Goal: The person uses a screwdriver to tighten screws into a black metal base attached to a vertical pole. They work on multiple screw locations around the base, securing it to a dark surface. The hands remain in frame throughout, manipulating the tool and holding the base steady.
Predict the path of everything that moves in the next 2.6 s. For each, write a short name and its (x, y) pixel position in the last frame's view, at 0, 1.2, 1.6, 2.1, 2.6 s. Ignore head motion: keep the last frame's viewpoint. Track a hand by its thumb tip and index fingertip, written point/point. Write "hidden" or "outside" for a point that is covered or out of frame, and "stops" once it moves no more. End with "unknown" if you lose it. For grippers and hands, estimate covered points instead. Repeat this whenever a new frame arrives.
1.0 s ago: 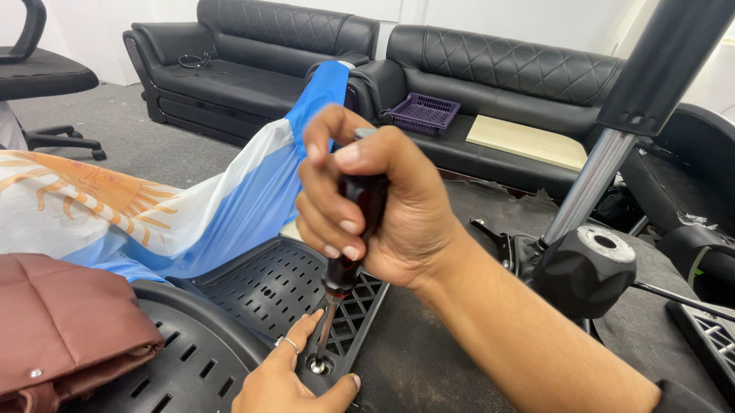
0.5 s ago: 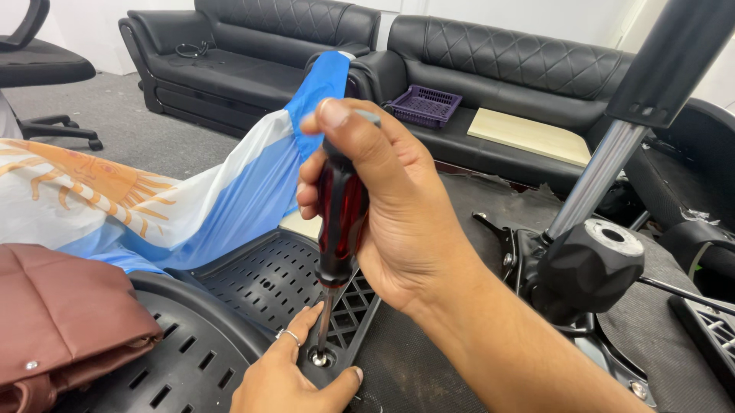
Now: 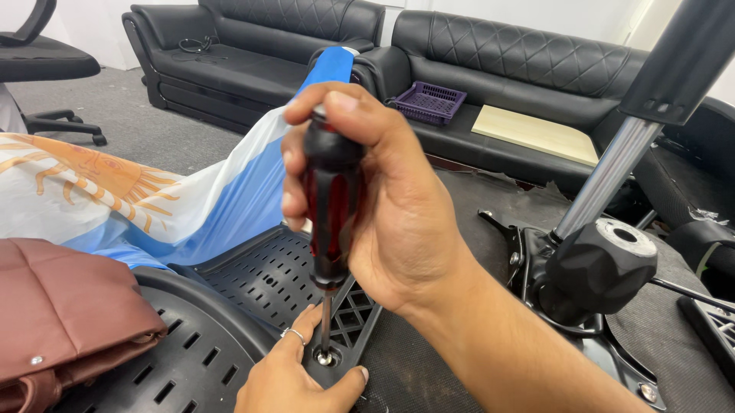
red and black screwdriver: (331, 229) (359, 230) (357, 236) (360, 234) (465, 239)
left hand: (356, 378)/(322, 306) (357, 374)/(325, 308) (364, 367)/(324, 291) (360, 376)/(325, 308) (352, 370)/(318, 310)
right hand: (351, 106)/(300, 119) (397, 83)/(358, 127) (344, 99)/(352, 137) (353, 117)/(365, 151) (493, 112)/(500, 150)

